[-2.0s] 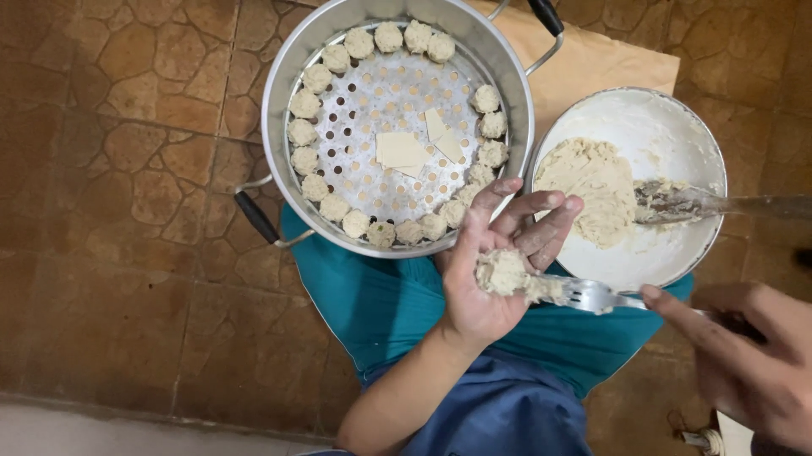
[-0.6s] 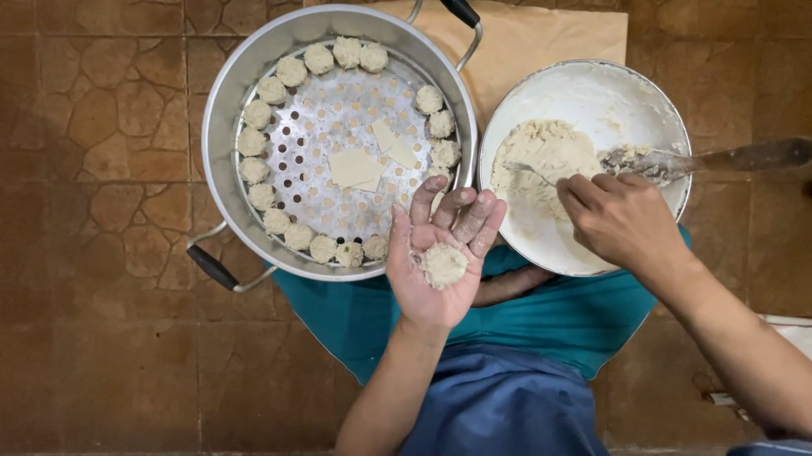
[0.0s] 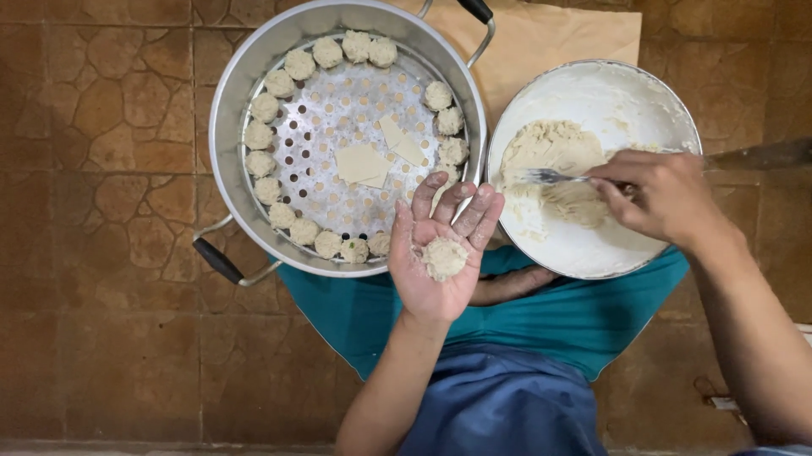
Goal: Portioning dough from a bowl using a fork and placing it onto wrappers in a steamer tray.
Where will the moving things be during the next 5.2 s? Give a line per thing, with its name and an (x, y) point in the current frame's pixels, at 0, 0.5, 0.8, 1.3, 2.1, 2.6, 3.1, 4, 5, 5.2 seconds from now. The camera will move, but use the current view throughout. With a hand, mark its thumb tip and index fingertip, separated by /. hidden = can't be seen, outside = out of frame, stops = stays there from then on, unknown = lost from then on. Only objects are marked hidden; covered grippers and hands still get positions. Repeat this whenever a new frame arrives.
metal fork: (577, 179) (562, 195) (565, 193) (622, 223) (564, 257) (571, 246) (562, 258) (577, 263) (596, 256) (613, 268)
pale dough ball: (444, 258) (447, 257) (439, 255) (445, 255) (465, 271) (463, 273) (460, 275) (455, 275) (453, 271) (451, 270)
left hand: (402, 203)/(440, 176) (406, 201)/(442, 177) (398, 202)/(436, 173) (406, 200)/(444, 175) (447, 216)/(474, 186) (449, 221)/(471, 188) (447, 223)/(467, 185) (445, 224)/(460, 184) (433, 218)/(454, 183) (433, 218)/(453, 183)
right hand: (606, 183)/(595, 175) (589, 203)/(582, 188) (595, 200)/(583, 187) (659, 231)/(645, 218) (624, 261)/(571, 245) (631, 255)/(583, 240) (626, 269)/(571, 253) (662, 280)/(609, 247) (682, 283)/(617, 250) (659, 338)/(628, 286)

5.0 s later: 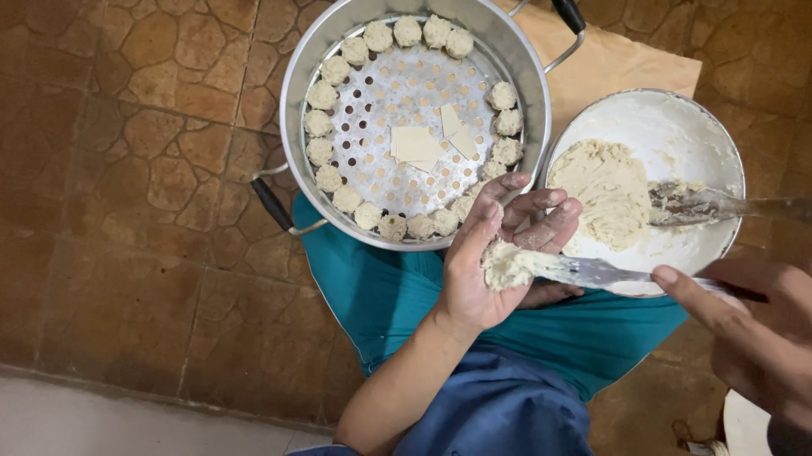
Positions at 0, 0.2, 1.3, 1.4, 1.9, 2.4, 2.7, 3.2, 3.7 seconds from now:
metal fork: (638, 276) (657, 290) (654, 309) (633, 304) (631, 287) (614, 279) (647, 258) (639, 259) (633, 259)
right hand: (721, 315)/(664, 273) (696, 363)/(670, 309) (708, 348)/(683, 307) (671, 312)/(701, 312) (672, 341)/(659, 297) (685, 306)/(635, 278) (691, 263)/(721, 286) unknown

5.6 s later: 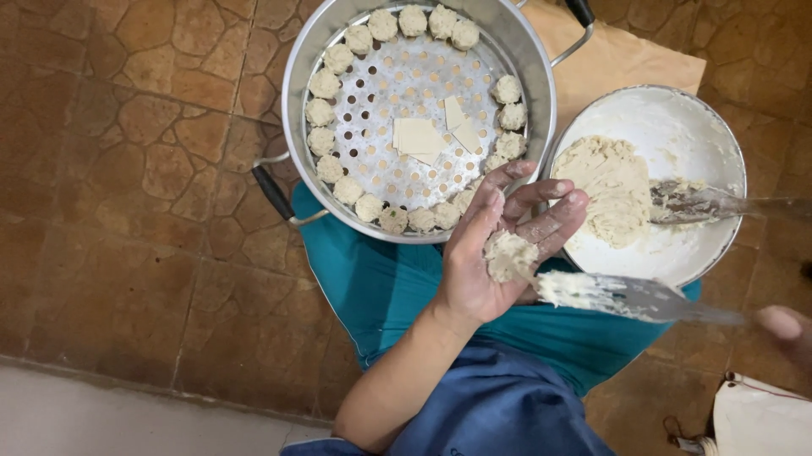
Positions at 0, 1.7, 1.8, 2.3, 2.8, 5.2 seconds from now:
metal fork: (695, 312) (651, 262) (650, 264) (656, 275) (630, 288) (625, 292)
left hand: (498, 195)/(528, 165) (489, 185)/(524, 160) (494, 189)/(528, 162) (489, 190)/(520, 163) (462, 179)/(510, 162) (463, 184)/(506, 161)
right hand: (767, 299)/(779, 328) (697, 248)/(727, 263) (692, 253)/(718, 261) (710, 274)/(723, 265) (698, 308)/(664, 277) (700, 325)/(645, 281)

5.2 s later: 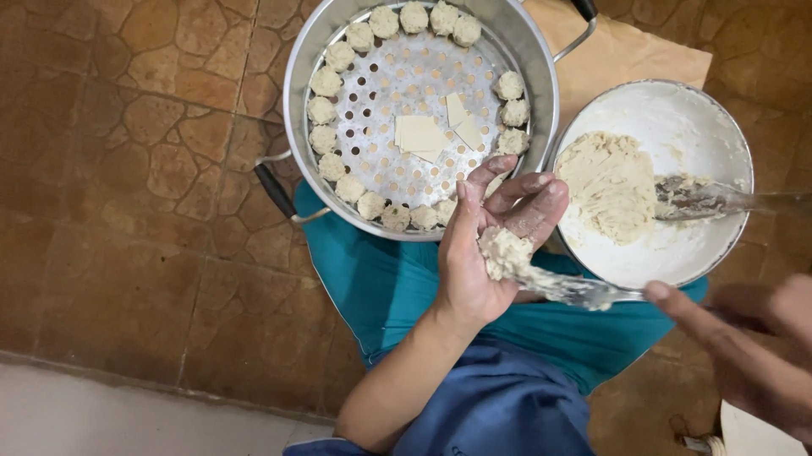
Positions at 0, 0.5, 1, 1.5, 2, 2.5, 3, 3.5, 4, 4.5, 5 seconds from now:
metal fork: (629, 295) (627, 284) (623, 286) (630, 275) (662, 304) (628, 291) (640, 270) (663, 281) (629, 304) (626, 281) (616, 299)
left hand: (464, 185)/(508, 161) (465, 184)/(507, 161) (455, 189)/(517, 164) (500, 196)/(515, 161) (473, 192)/(500, 159) (465, 192)/(496, 158) (451, 189)/(516, 150) (491, 201)/(498, 160) (466, 200)/(476, 164) (477, 197)/(504, 154) (459, 194)/(496, 161)
right hand: (707, 329)/(650, 284) (706, 308)/(653, 279) (706, 325)/(656, 279) (710, 314)/(661, 267) (699, 337)/(688, 299) (712, 327)/(663, 284) (720, 308)/(672, 266) (720, 311)/(683, 267) (698, 340)/(652, 302) (694, 326)/(657, 268) (695, 344)/(654, 298)

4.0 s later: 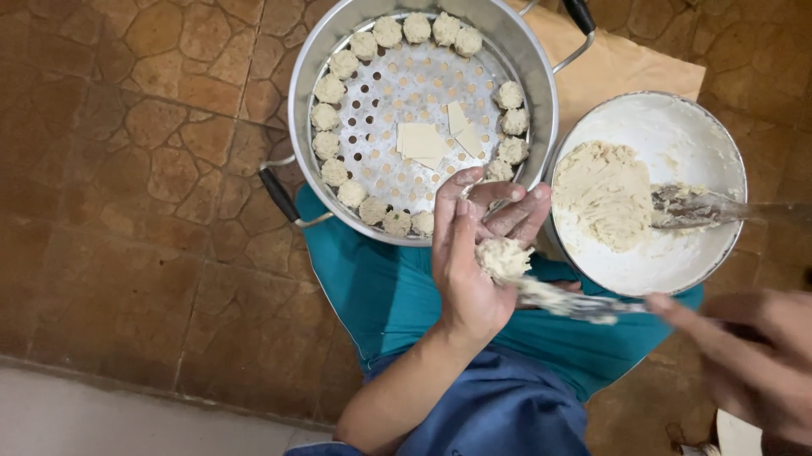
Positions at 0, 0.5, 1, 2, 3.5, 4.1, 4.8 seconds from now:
metal fork: (628, 308) (624, 285) (615, 302) (629, 280) (643, 297) (647, 281) (628, 278)
left hand: (469, 204)/(478, 169) (479, 201)/(506, 159) (462, 197)/(498, 166) (448, 199)/(504, 171) (484, 202)/(512, 171) (470, 196)/(508, 166) (492, 199)/(514, 166)
right hand: (696, 343)/(651, 305) (691, 329)/(655, 272) (692, 346)/(652, 301) (710, 309)/(659, 274) (709, 312)/(663, 283) (710, 299)/(663, 273) (709, 310)/(658, 274)

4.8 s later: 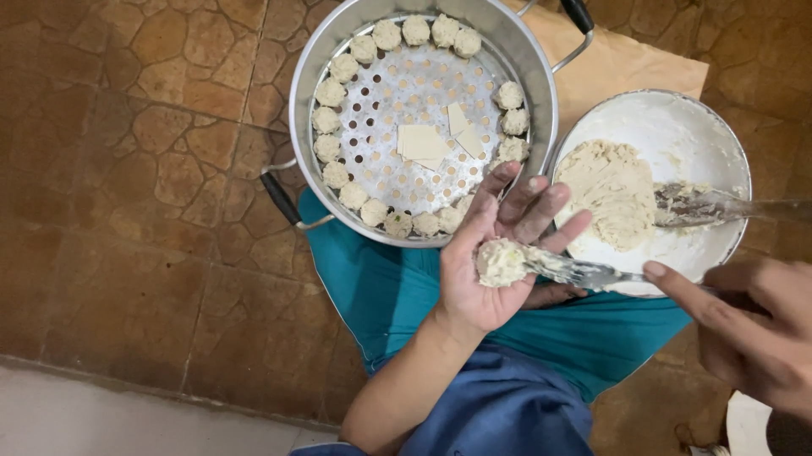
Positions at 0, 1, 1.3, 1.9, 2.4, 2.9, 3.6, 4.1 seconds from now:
metal fork: (629, 277) (629, 285) (624, 276) (631, 309) (650, 319) (622, 292) (610, 315) (617, 309)
left hand: (489, 200)/(511, 167) (450, 191)/(497, 164) (472, 205)/(516, 171) (465, 199)/(493, 169) (450, 197)/(486, 169) (468, 198)/(496, 163) (448, 199)/(476, 170) (456, 190)/(499, 155)
right hand: (712, 309)/(660, 273) (714, 315)/(664, 276) (707, 311)/(657, 271) (688, 354)/(646, 300) (708, 352)/(668, 304) (693, 309)/(656, 282) (678, 355)/(639, 312) (686, 332)/(654, 304)

